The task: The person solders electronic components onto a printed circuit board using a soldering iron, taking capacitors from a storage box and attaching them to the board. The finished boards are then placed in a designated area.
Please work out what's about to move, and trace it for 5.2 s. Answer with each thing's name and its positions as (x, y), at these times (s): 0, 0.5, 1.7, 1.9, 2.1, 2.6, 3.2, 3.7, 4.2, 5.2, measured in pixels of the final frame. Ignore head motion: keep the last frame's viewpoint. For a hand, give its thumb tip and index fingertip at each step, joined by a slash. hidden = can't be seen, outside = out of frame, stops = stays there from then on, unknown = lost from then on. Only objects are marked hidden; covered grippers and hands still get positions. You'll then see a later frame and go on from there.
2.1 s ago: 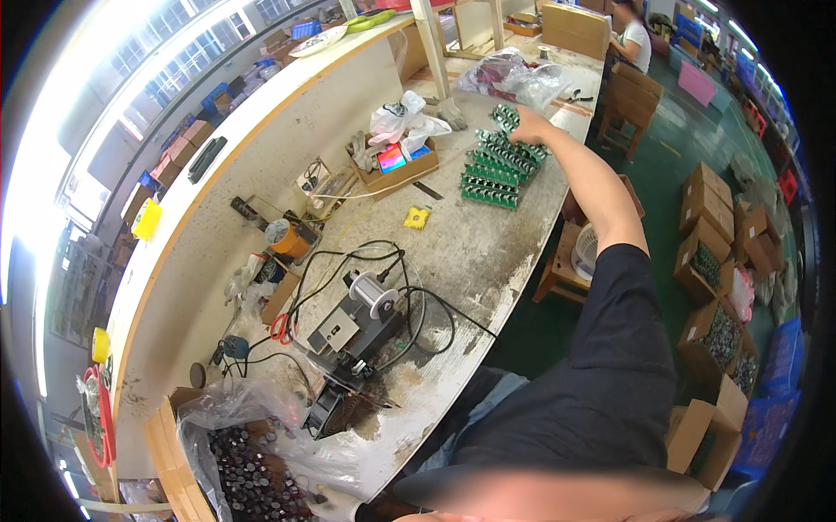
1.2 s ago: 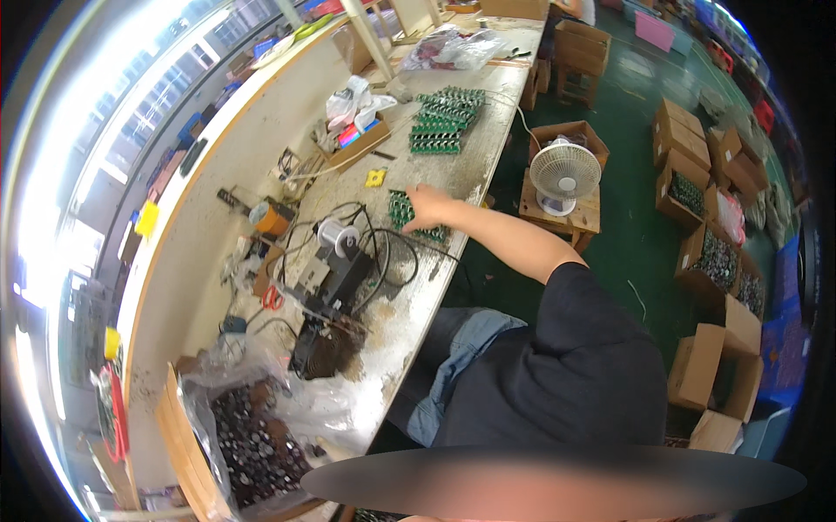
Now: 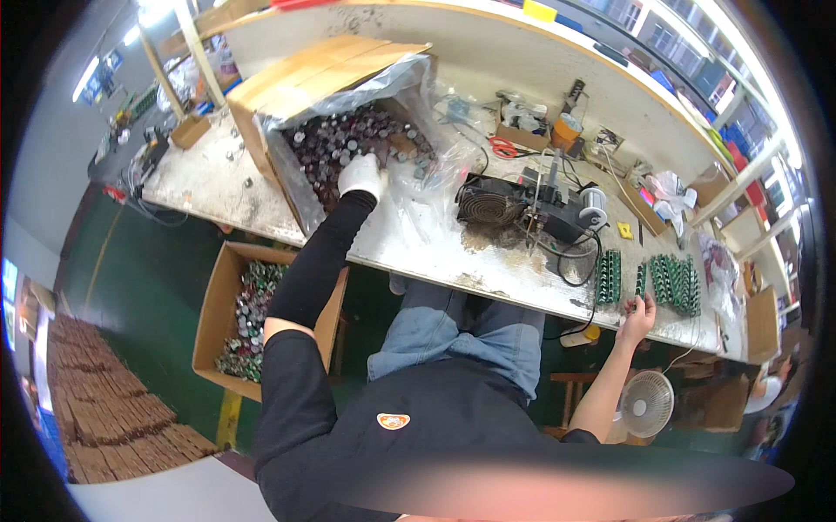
green circuit board strip: (640, 281) (621, 365) (563, 291) (563, 292) (562, 293) (556, 293) (557, 296) (532, 307) (521, 304) (521, 295)
left hand: (386, 172)/(375, 166) (370, 154)/(368, 154) (403, 203)/(406, 203) (408, 207)/(409, 205) (411, 206)/(409, 201) (465, 259)/(467, 254) (476, 269)/(473, 267) (493, 276)/(486, 279) (510, 275)/(506, 282) (512, 266)/(510, 271)
right hand: (639, 300)/(645, 294) (624, 372)/(628, 365) (545, 314)/(560, 302) (549, 311)/(562, 299) (562, 297)/(574, 288) (556, 284)/(572, 277) (558, 287)/(567, 276) (536, 302)/(542, 288) (526, 299)/(531, 278) (525, 293)/(533, 271)

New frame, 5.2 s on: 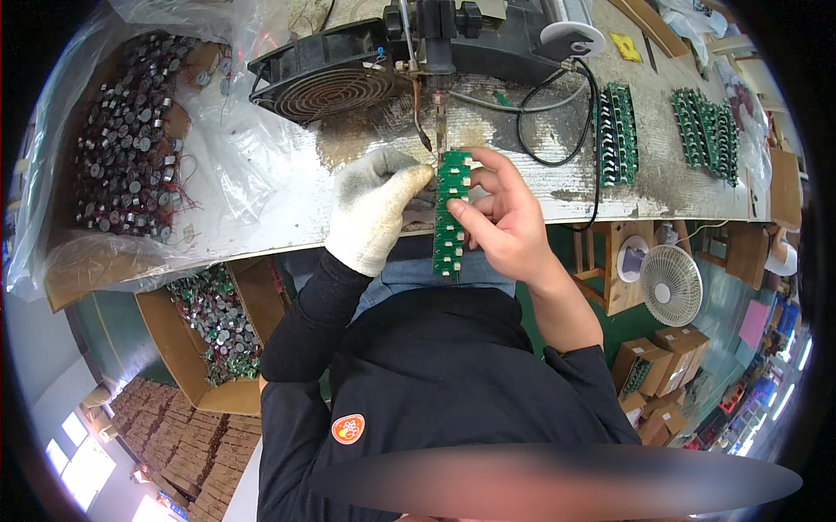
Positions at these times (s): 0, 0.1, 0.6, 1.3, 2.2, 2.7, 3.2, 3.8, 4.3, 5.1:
green circuit board strip: (452, 213) (452, 212) (450, 219) (455, 217) (469, 185) (470, 185) (466, 192) (465, 196) (454, 204) (453, 197)
round silver component with wires: hidden hidden hidden hidden (375, 166) (375, 166) (367, 173) (365, 177) (355, 147) (356, 140)
round silver component with wires: hidden hidden hidden hidden hidden (229, 89) (246, 139) hidden hidden hidden
left hand: (419, 169)/(421, 173) (421, 169)/(423, 170) (419, 177)/(424, 178) (427, 175)/(429, 179) (218, 100)/(210, 88) (226, 86)/(227, 80) (237, 149)/(255, 138) (365, 193)/(368, 191) (417, 189)/(419, 194) (425, 178)/(427, 184)
right hand: (458, 209)/(466, 156) (459, 210)/(468, 157) (457, 215)/(465, 160) (462, 216)/(471, 161) (466, 197)/(485, 134) (465, 193)/(486, 132) (462, 203)/(479, 139) (462, 210)/(483, 143) (459, 217)/(472, 151) (457, 215)/(471, 145)

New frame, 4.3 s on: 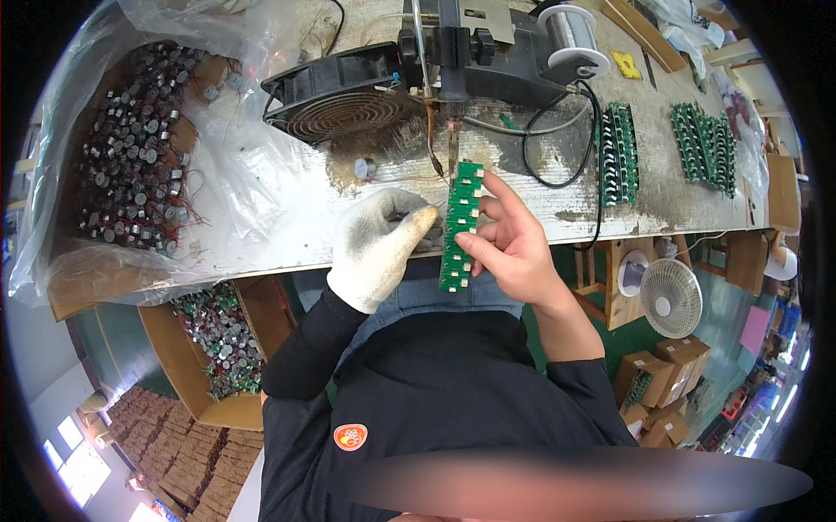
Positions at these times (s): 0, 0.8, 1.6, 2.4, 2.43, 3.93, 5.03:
green circuit board strip: (461, 226) (460, 219) (460, 228) (455, 226) (459, 223) (456, 201) (464, 203)
left hand: (425, 211)/(427, 216) (433, 200)/(435, 206) (430, 204)/(432, 207) (429, 207)/(427, 200) (428, 210)/(422, 197) (220, 86)/(222, 76) (328, 193)/(327, 186)
right hand: (466, 239)/(478, 174) (464, 237)/(478, 168) (462, 242)/(477, 174) (460, 239)/(477, 173) (463, 236)/(482, 171) (454, 212)/(470, 153) (463, 226)/(489, 152)

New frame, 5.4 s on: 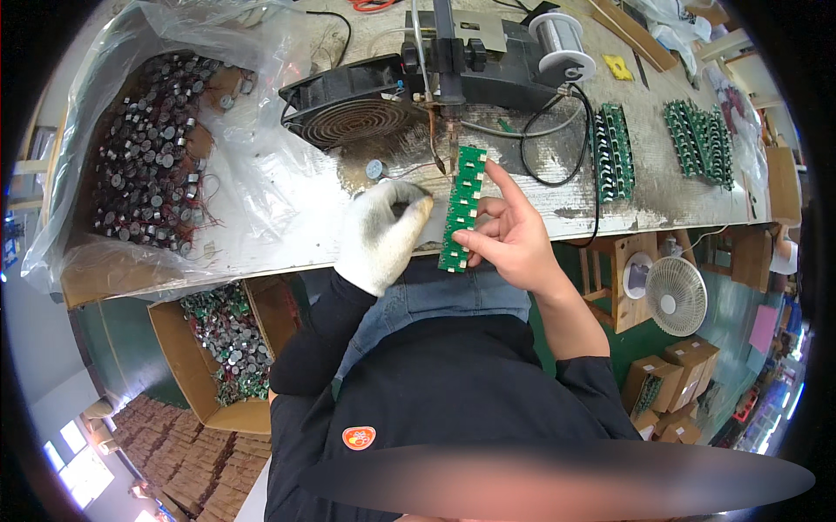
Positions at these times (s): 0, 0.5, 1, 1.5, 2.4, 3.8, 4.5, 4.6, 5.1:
green circuit board strip: (462, 209) (466, 209) (464, 202) (462, 206) (455, 206) (473, 197) (468, 192) stops
left hand: (426, 205)/(423, 207) (440, 207)/(437, 211) (439, 199)/(437, 204) (438, 201)/(438, 204) (430, 189)/(433, 194) (259, 182)/(260, 169) (420, 208)/(414, 208) (426, 208)/(421, 209) (439, 200)/(436, 204)
right hand: (464, 238)/(485, 163) (467, 240)/(486, 164) (464, 232)/(488, 155) (462, 237)/(487, 162) (454, 237)/(480, 163) (473, 217)/(493, 157) (466, 227)/(486, 159) stops

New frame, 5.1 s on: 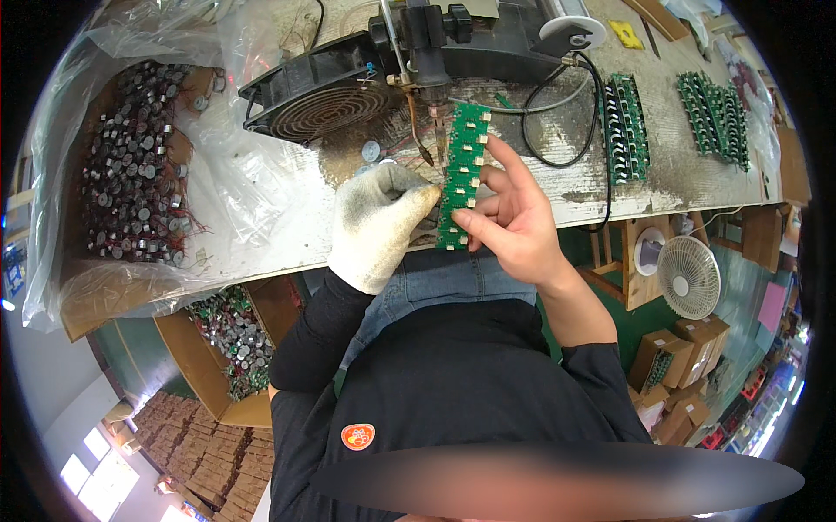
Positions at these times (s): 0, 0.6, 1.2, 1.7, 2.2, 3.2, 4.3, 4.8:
green circuit board strip: (462, 176) (463, 177) (460, 178) (461, 181) (480, 168) (477, 164) stops
round silver component with wires: (371, 151) (381, 148) (380, 149) (381, 148) stops
left hand: (430, 190)/(429, 194) (428, 190)/(430, 195) (431, 189)/(431, 195) (435, 190)/(433, 195) (274, 201)/(263, 194) (247, 212)/(241, 203) (237, 214)/(231, 200) (197, 208)/(211, 194)
right hand: (464, 217)/(482, 134) (462, 218)/(483, 136) (461, 222)/(482, 140) (460, 223)/(482, 142) (475, 205)/(498, 135) (475, 198)/(494, 130) stops

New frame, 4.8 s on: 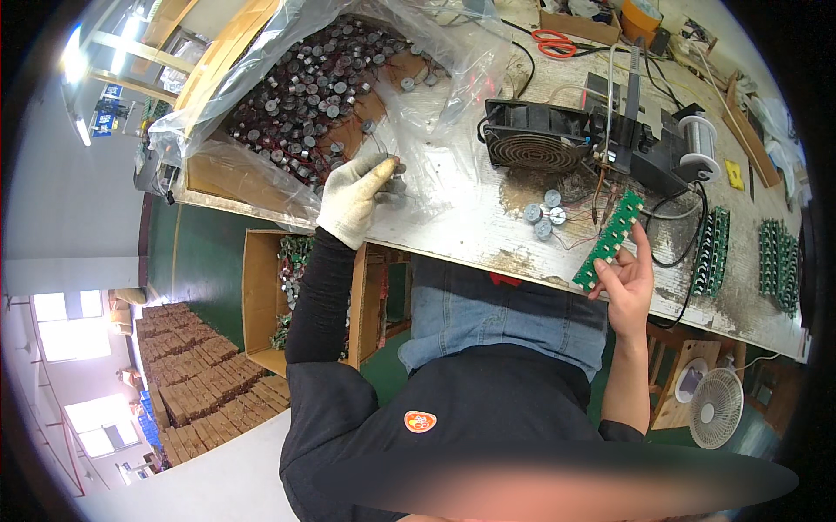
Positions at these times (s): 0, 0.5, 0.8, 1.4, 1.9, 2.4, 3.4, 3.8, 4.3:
round silver component with wires: (396, 187) (460, 197) hidden hidden hidden hidden hidden hidden hidden
left hand: (387, 162)/(398, 159) (462, 184)/(461, 175) (535, 240)/(535, 234) (574, 238)/(572, 240) (572, 232)/(576, 234) (572, 240)/(571, 240) (572, 239)/(571, 243) (573, 240)/(571, 242) (578, 246)/(575, 247)

